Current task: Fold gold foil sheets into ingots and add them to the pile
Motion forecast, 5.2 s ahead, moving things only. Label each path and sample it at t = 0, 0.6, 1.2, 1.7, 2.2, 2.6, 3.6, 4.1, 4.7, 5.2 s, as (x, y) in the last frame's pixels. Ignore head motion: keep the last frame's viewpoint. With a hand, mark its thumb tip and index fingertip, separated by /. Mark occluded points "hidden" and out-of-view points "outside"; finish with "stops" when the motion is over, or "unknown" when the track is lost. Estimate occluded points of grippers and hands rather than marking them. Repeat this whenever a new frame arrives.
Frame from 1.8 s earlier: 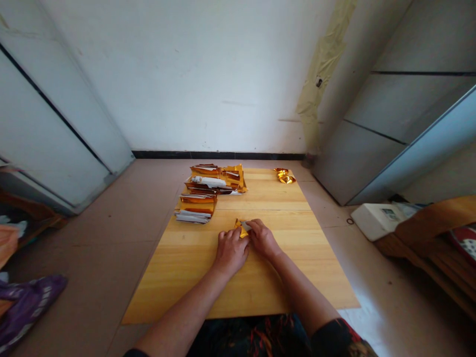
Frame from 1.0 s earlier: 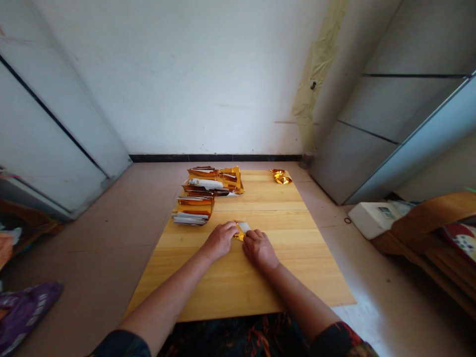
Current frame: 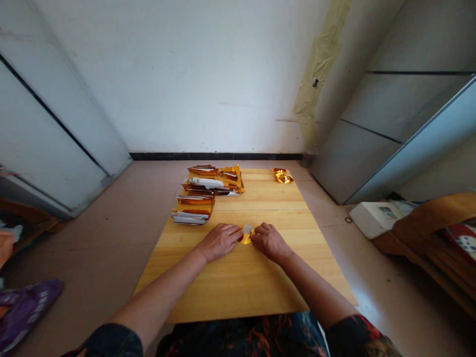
gold foil sheet: (247, 235) (245, 234) (245, 231) (246, 231) (246, 231) (246, 230) (245, 230) (246, 228) stops
left hand: (235, 241)/(243, 236) (238, 236)/(242, 232) (240, 237)/(242, 234) (241, 237)/(242, 234) (241, 234)/(240, 236) (242, 235)/(241, 235) (241, 234)/(242, 233) (243, 236)/(242, 233) (239, 230)/(241, 231) (237, 227)/(237, 228)
right hand: (253, 241)/(254, 243) (248, 241)/(254, 241) (252, 238)/(253, 234) (250, 236)/(255, 235) (250, 236)/(254, 236) (249, 235)/(254, 237) (249, 238)/(254, 236) (249, 233)/(253, 236) (253, 229)/(253, 231) (254, 226)/(255, 228)

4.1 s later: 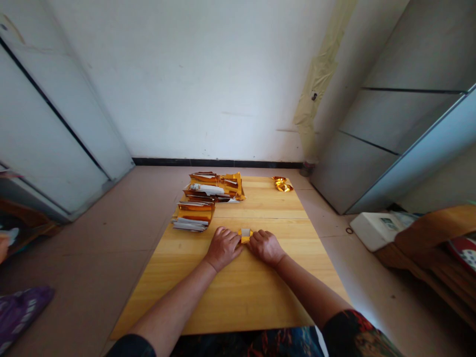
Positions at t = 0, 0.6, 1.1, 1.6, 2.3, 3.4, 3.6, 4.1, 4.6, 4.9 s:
left hand: (242, 244)/(241, 241) (238, 238)/(240, 239) (237, 235)/(236, 236) (237, 233)/(236, 236) (238, 232)/(235, 234) (238, 237)/(242, 236) stops
right hand: (248, 242)/(252, 245) (253, 237)/(252, 239) (254, 235)/(254, 236) (253, 231)/(257, 235) (252, 231)/(255, 232) (251, 235)/(253, 238) (251, 236)/(253, 238) (251, 235)/(253, 237) (252, 227)/(253, 230) (252, 232)/(253, 233)

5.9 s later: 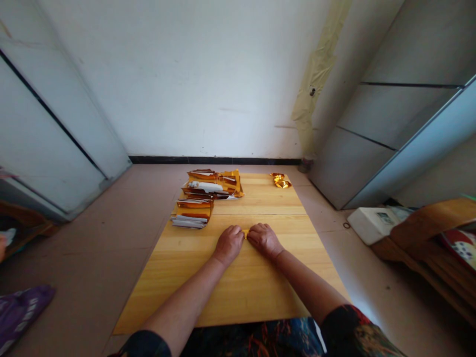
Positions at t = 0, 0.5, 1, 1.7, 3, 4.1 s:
left hand: (243, 235)/(242, 240) (242, 247)/(246, 238) (242, 248)/(246, 239) (240, 251)/(246, 238) (240, 251)/(246, 238) (240, 245)/(243, 236)
right hand: (248, 237)/(248, 239) (250, 231)/(249, 232) (250, 229)/(247, 229) (247, 233)/(248, 228) (245, 232)/(247, 230) (251, 233)/(252, 232)

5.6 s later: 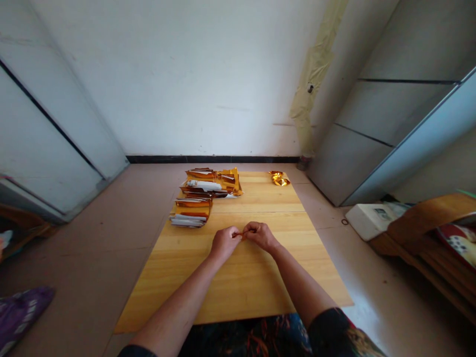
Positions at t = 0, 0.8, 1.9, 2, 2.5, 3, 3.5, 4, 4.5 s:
left hand: (239, 236)/(242, 236) (239, 236)/(241, 239) (233, 234)/(235, 235) (232, 232)/(233, 230) (238, 225)/(238, 225) (238, 226)/(238, 223) (239, 226)/(238, 223) (242, 231)/(238, 229) (243, 231)/(239, 223)
right hand: (246, 234)/(244, 236) (256, 235)/(254, 238) (251, 234)/(251, 238) (252, 232)/(252, 236) (248, 231)/(246, 235) (245, 232)/(246, 231) (247, 234)/(249, 232) (244, 237)/(245, 235) (245, 238)/(245, 236)

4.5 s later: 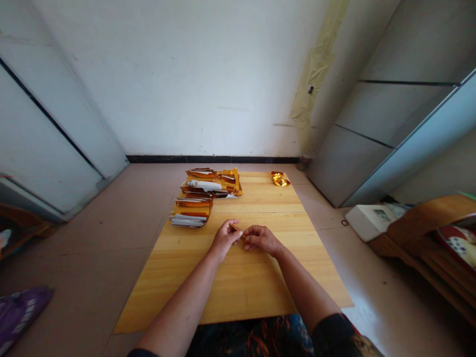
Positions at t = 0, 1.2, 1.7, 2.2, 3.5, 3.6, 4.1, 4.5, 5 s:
left hand: (243, 231)/(239, 223) (243, 231)/(234, 216) (242, 230)/(236, 223) (241, 233)/(239, 241) (244, 236)/(242, 242) (245, 237)/(243, 243) (243, 236)/(240, 243) stops
right hand: (245, 239)/(245, 237) (245, 230)/(244, 235) (246, 227)/(245, 233) (248, 226)/(247, 232) (249, 229)/(249, 227) (248, 228)/(248, 225) (250, 232)/(250, 238) stops

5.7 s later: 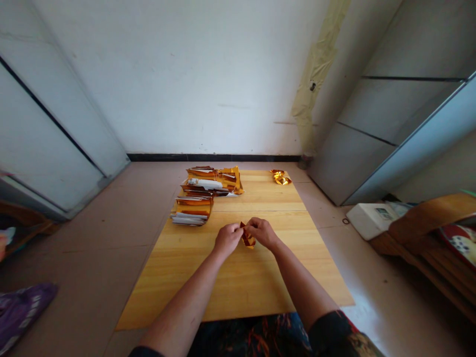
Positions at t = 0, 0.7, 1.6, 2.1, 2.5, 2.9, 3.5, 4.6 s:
gold foil sheet: (248, 236) (248, 235) (253, 232) (254, 230) (254, 229) (275, 206) (284, 182) (283, 182)
left hand: (241, 229)/(238, 238) (242, 229)/(240, 238) (246, 226)/(244, 236) (247, 227)/(245, 237) (249, 228)/(248, 233) (240, 237)/(243, 238) (240, 240)/(244, 242) (240, 240)/(243, 243)
right hand: (248, 228)/(248, 231) (249, 228)/(250, 231) (258, 229)/(256, 231) (261, 226)/(258, 229) (261, 224)/(259, 227) (279, 204)/(281, 209) (288, 183)/(287, 185) (288, 183)/(288, 183)

